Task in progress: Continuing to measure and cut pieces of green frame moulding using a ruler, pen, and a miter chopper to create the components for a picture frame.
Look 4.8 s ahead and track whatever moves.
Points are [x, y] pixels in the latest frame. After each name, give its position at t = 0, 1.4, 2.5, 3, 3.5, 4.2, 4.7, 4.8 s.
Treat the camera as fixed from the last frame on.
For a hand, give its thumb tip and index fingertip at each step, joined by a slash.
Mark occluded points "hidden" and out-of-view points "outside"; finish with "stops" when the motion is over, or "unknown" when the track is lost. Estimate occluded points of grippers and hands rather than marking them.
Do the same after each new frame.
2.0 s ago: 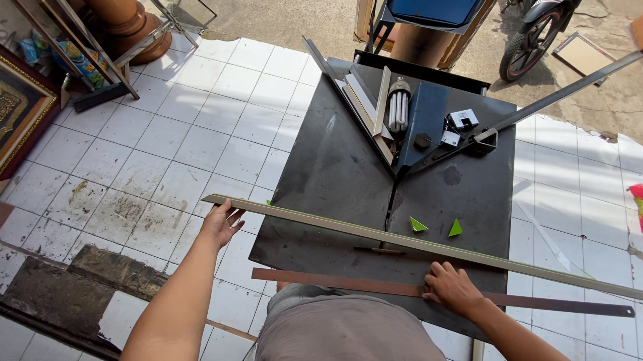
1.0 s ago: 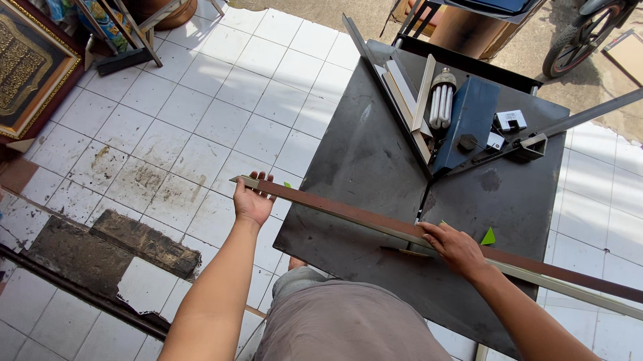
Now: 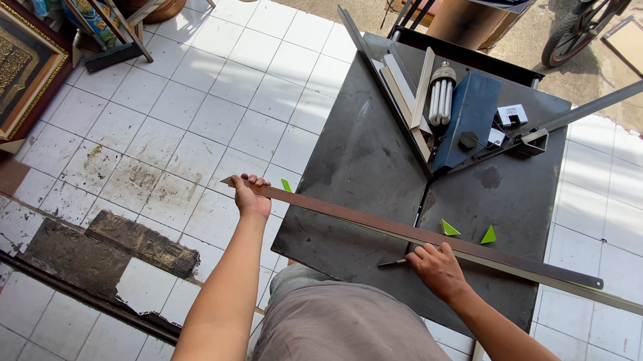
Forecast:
long green frame moulding: [437, 247] [345, 213] [340, 209] [340, 209] [378, 221] [405, 230] stops
long steel ruler: [417, 234] [339, 217] [333, 215] [338, 215] [381, 230] [396, 237] stops
black and gold pen: [398, 262] [383, 228] [386, 229] [385, 228] [385, 209] [353, 184] stops
left hand: [231, 173]/[246, 177] [206, 176]/[230, 174] [208, 173]/[229, 170] [210, 173]/[230, 171] [209, 178]/[228, 173] stops
right hand: [419, 259]/[411, 256] [353, 223]/[370, 227] [360, 222]/[372, 227] [359, 222]/[372, 226] [370, 193]/[361, 191] [331, 192]/[334, 200] stops

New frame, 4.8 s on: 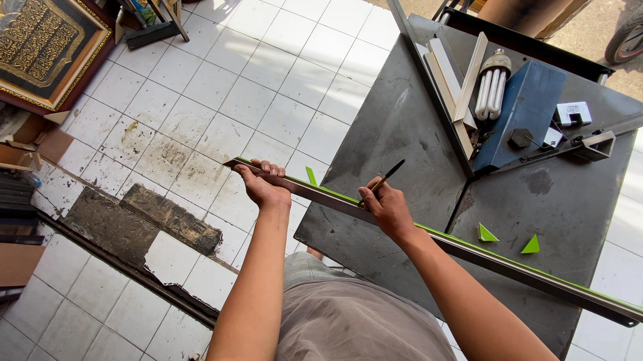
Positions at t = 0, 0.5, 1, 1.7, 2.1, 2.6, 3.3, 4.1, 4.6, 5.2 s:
long green frame moulding: [442, 236] [444, 237] [444, 237] [465, 249] [477, 259] [484, 263] [482, 221] outside outside [453, 218]
long steel ruler: [434, 243] [434, 244] [434, 244] [438, 248] [429, 262] [449, 273] [416, 265] stops
black and gold pen: [383, 182] [382, 181] [382, 182] [434, 259] [438, 280] [421, 259] [428, 254] stops
left hand: [237, 166]/[256, 161] [236, 166]/[255, 162] [236, 166]/[255, 162] [247, 180]/[265, 177] [269, 166]/[261, 186] [277, 190]/[246, 193] [402, 162]/[398, 152] outside [278, 69]/[269, 116] [467, 228]/[480, 204]
right hand: [361, 188]/[364, 196] [361, 189]/[364, 196] [362, 189]/[366, 197] [423, 252]/[426, 239] [433, 269]/[431, 260] [437, 269]/[444, 272] [449, 193]/[448, 205] outside outside [529, 198]/[512, 197]

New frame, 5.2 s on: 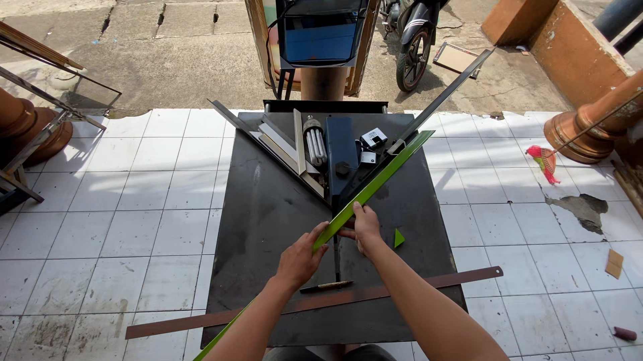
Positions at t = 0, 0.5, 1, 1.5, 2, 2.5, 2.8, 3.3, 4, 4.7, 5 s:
long green frame moulding: [316, 244] [301, 259] [299, 256] [299, 255] [296, 255] [300, 259] [298, 255] [289, 260] [298, 250] [294, 260] [287, 262]
left hand: [326, 246]/[327, 223] [304, 267]/[309, 244] [309, 258]/[307, 243] [310, 242]/[313, 233] [319, 241]/[318, 225] [324, 242]/[324, 234] [323, 237]/[321, 223] [319, 235]/[321, 226] [319, 238]/[320, 229] stops
right hand: [356, 202]/[350, 206] [376, 245]/[370, 236] [364, 198]/[360, 186] [365, 194]/[361, 187] [364, 198]/[361, 184] [363, 202]/[361, 194] [360, 198]/[358, 193] [365, 196]/[364, 188] [359, 206]/[355, 190] stops

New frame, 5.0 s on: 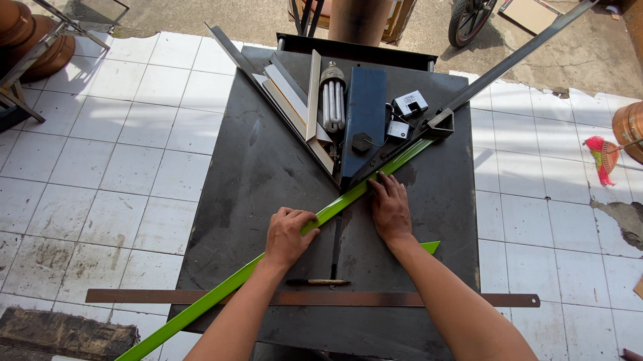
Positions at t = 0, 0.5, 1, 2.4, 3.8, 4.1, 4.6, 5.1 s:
long green frame moulding: [273, 254] [274, 252] [274, 254] [271, 259] [283, 245] [272, 257] stops
right hand: [375, 193]/[371, 180] [373, 197]/[369, 181] [371, 203]/[369, 182] [374, 203]/[375, 179] [374, 208]/[367, 183] [373, 209]/[366, 184] [379, 205]/[373, 178] [372, 204]/[365, 186]

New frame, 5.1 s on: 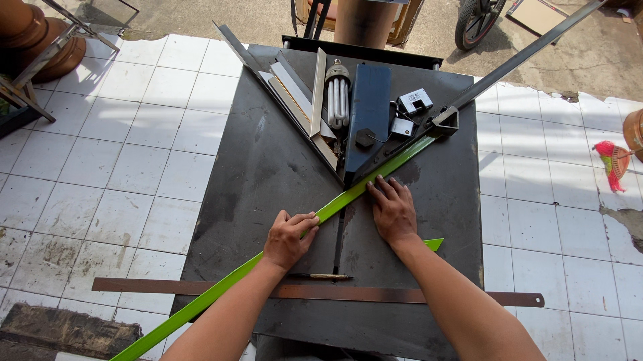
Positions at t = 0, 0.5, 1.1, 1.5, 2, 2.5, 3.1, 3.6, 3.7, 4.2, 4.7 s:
long green frame moulding: [269, 253] [223, 261] [214, 292] [206, 274] [208, 257] [236, 261] [243, 258] stops
short green moulding piece: hidden [391, 147] [390, 169] [390, 171] [390, 170] [389, 170] [388, 173] [391, 173] [391, 173] stops
left hand: [317, 226]/[317, 223] [319, 203]/[320, 199] [293, 249]/[309, 226] [369, 280]/[399, 273] [424, 290]/[425, 285] [375, 283]/[380, 275] [299, 200]/[301, 183] stops
right hand: [375, 201]/[368, 183] [378, 181]/[368, 163] [385, 204]/[367, 186] [387, 204]/[367, 189] [380, 208]/[367, 189] [380, 193]/[372, 186] [377, 190]/[374, 187] [373, 192]/[368, 187] [373, 193]/[368, 188] [374, 198]/[371, 179] [375, 200]/[371, 179]

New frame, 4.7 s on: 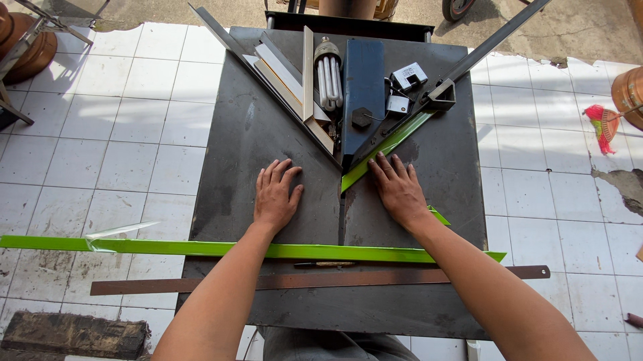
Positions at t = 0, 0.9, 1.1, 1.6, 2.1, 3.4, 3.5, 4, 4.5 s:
short green moulding piece: [386, 149] [386, 148] [386, 148] [387, 122] [386, 141] [387, 152] [387, 151] [385, 148] [388, 146]
left hand: [300, 187]/[300, 170] [300, 186]/[300, 169] [300, 186]/[300, 169] [304, 158]/[303, 144] [302, 178]/[302, 165] [303, 183]/[301, 170] stops
right hand: [376, 181]/[370, 160] [378, 183]/[371, 161] [380, 186]/[370, 161] [382, 159]/[371, 136] [382, 181]/[371, 155] [377, 169]/[373, 162] [377, 168]/[371, 160] [381, 170]/[376, 157] [381, 170]/[380, 152]

